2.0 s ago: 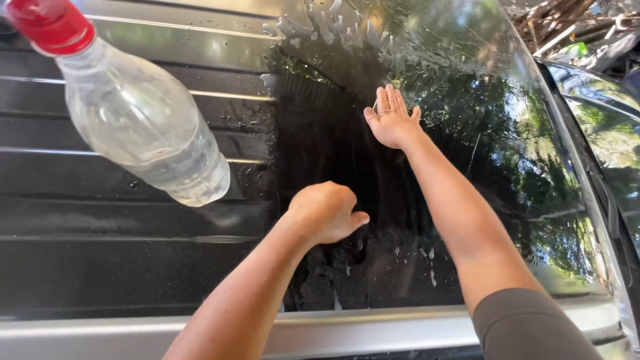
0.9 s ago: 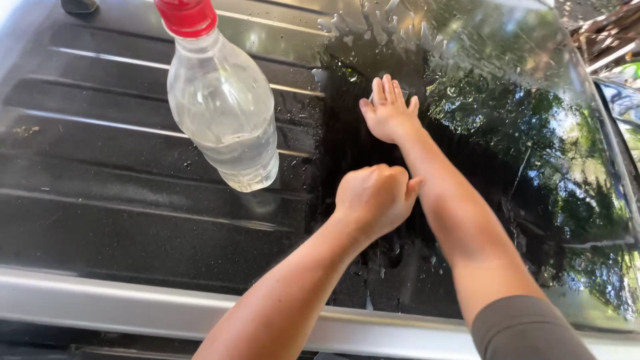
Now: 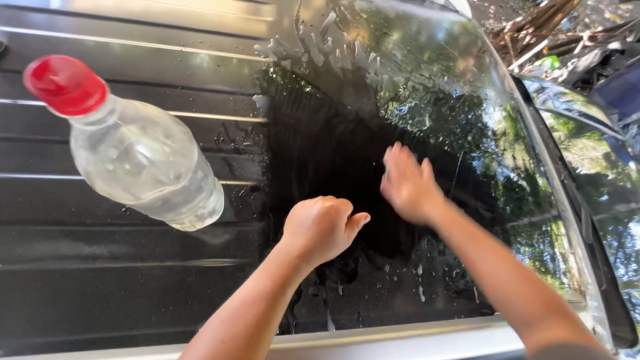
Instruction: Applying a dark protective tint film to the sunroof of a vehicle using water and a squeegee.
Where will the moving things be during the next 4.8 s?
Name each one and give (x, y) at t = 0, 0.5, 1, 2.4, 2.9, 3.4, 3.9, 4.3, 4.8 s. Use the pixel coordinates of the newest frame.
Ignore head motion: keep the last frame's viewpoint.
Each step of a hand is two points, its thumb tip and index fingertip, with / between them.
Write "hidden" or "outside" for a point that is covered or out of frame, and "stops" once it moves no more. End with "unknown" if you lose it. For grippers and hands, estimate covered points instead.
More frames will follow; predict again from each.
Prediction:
clear plastic water bottle with red cap: (140, 160) (140, 160) (140, 160) (140, 160) (140, 160) (140, 160) (159, 128) (329, 172) (309, 182)
small gray-green sandpaper sheet: (373, 163) (397, 189) (405, 208) hidden hidden (408, 201) (409, 192) (429, 187) (433, 175)
left hand: (366, 217)/(340, 227) (367, 221)/(345, 228) (366, 222)/(343, 227) (359, 226)/(334, 230) (355, 217)/(331, 222) (322, 213)/(306, 200) (208, 159)/(97, 138) (308, 193)/(303, 134) (296, 186)/(320, 152)
right hand: (384, 183)/(390, 151) (392, 209)/(396, 175) (394, 230)/(398, 193) (410, 148)/(423, 129) (411, 186)/(413, 166) (408, 215)/(399, 187) (413, 201)/(406, 178) (439, 174)/(443, 158) (440, 164)/(452, 142)

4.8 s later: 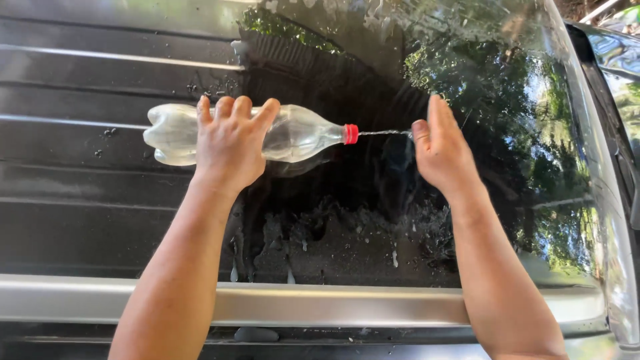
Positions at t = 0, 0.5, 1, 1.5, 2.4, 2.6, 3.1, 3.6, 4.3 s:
clear plastic water bottle with red cap: (250, 134) (231, 138) (230, 136) (230, 139) (232, 138) (237, 142) stops
small gray-green sandpaper sheet: (412, 135) (380, 151) hidden hidden hidden hidden hidden hidden (380, 163)
left hand: (249, 141)/(273, 103) (247, 139)/(264, 106) (249, 144)/(271, 119) (252, 149)/(272, 115) (246, 150)/(272, 112) (246, 150)/(275, 110) (250, 145)/(277, 114) (251, 147)/(282, 110) (258, 142)/(275, 107)
right hand: (418, 122)/(437, 96) (372, 171)/(384, 129) (399, 155)/(409, 119) (417, 155)/(427, 121) (422, 199)/(427, 160) (455, 113)/(476, 94) (431, 117)/(451, 95) (394, 113)/(410, 85) (370, 193)/(364, 159)

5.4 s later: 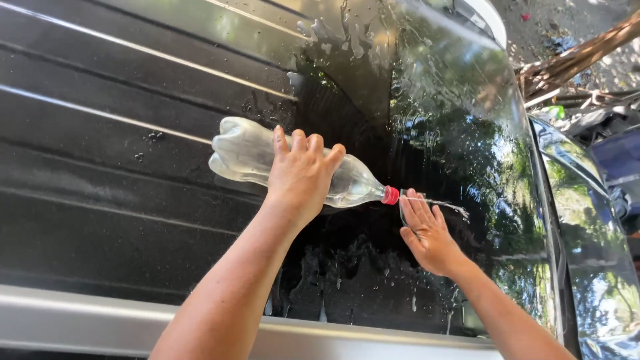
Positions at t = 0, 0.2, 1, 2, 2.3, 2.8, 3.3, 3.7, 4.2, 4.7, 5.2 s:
clear plastic water bottle with red cap: (300, 168) (305, 174) (306, 173) (305, 169) (330, 165) (232, 86) (184, 96) (184, 107) stops
small gray-green sandpaper sheet: (410, 207) hidden hidden hidden (410, 206) (409, 203) (406, 201) (422, 202) (434, 201) (428, 216) (370, 183)
left hand: (320, 174)/(336, 149) (313, 187)/(338, 149) (322, 177)/(339, 150) (327, 174)/(341, 146) (329, 184)/(349, 141) (277, 117)/(189, 57) (251, 121)/(105, 83) (345, 181)/(315, 158) (417, 198)/(414, 186) (421, 224)/(412, 211) (363, 210)/(367, 178)
right hand: (404, 230)/(404, 198) (415, 145)/(428, 124) (386, 203)/(382, 165) (409, 180)/(420, 152) (404, 220)/(406, 190) (398, 219)/(408, 185) (395, 215)/(404, 182) (433, 195)/(427, 180) (465, 209)/(443, 191) (447, 216)/(443, 216) (439, 225)/(438, 199)

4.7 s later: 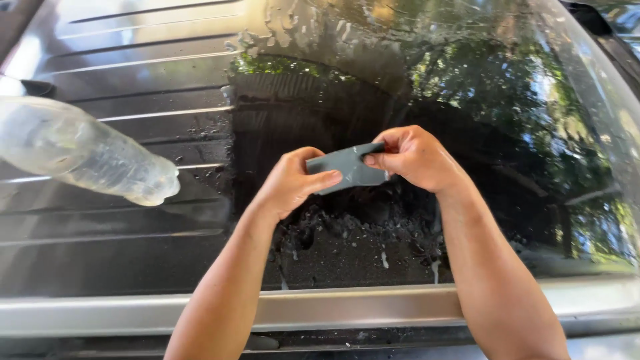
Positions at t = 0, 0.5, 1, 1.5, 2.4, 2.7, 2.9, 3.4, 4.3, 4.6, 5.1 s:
small gray-green sandpaper sheet: (347, 168) (306, 155) (289, 94) (255, 66) (335, 179) (346, 185) (345, 188) (344, 199) (348, 191) (338, 162) (334, 165)
left hand: (337, 177)/(330, 168) (307, 182)/(302, 151) (301, 109)/(288, 85) (276, 71)/(256, 55) (320, 169)/(333, 166) (335, 191)/(343, 184) (334, 188)/(342, 186) (337, 190)/(350, 187) (310, 173)/(322, 170) (312, 157)/(321, 156) (326, 178)/(327, 171)
right hand: (368, 161)/(368, 162) (375, 173)/(378, 148) (375, 189)/(376, 159) (378, 184)/(379, 152) (379, 146)/(379, 123) (368, 184)/(372, 177) (370, 178)/(373, 173) (363, 174)/(367, 167) (379, 182)/(379, 175) (369, 165)/(365, 161) (357, 184)/(352, 168)

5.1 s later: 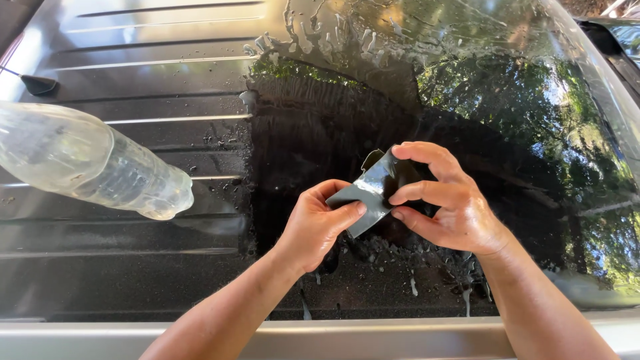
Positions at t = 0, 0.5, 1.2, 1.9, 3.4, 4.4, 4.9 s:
small gray-green sandpaper sheet: (372, 192) (377, 198) (315, 145) (196, 269) (193, 275) (184, 282) (193, 283)
left hand: (362, 205)/(362, 197) (373, 217)/(372, 210) (297, 173)/(290, 162) (173, 296)/(176, 299) (175, 301)/(177, 305) (161, 306)/(165, 317) (168, 308)/(167, 311)
right hand: (398, 214)/(396, 200) (408, 200)/(408, 197) (397, 199)/(400, 191) (518, 155)/(542, 146) (638, 236)/outside (585, 156)/(605, 161) (312, 144)/(333, 118)

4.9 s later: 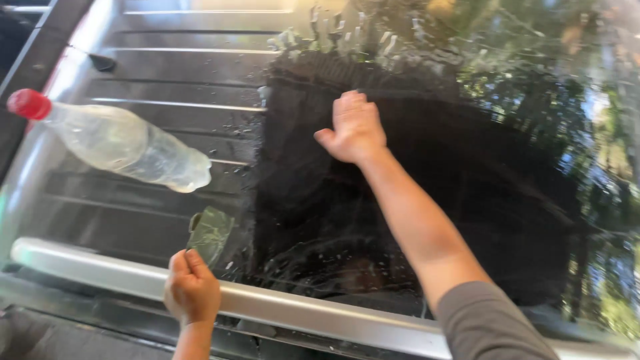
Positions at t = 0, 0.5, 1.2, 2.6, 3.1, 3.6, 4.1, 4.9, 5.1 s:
small gray-green sandpaper sheet: (210, 236) (200, 236) (207, 226) (205, 229) (208, 232) (210, 225) (212, 219) (208, 218) (204, 219)
left hand: (190, 251)/(189, 253) (179, 250)/(178, 255) (188, 237)/(190, 245) (186, 239)/(187, 247) (189, 247)/(189, 249) (191, 237)/(192, 243) stops
right hand: (319, 135)/(341, 114) (410, 85)/(440, 67) (592, 179)/(623, 179) (624, 198)/outside (298, 108)/(314, 70) (346, 287)/(314, 276) (628, 268)/outside (260, 316)/(227, 300) (299, 281)/(270, 263)

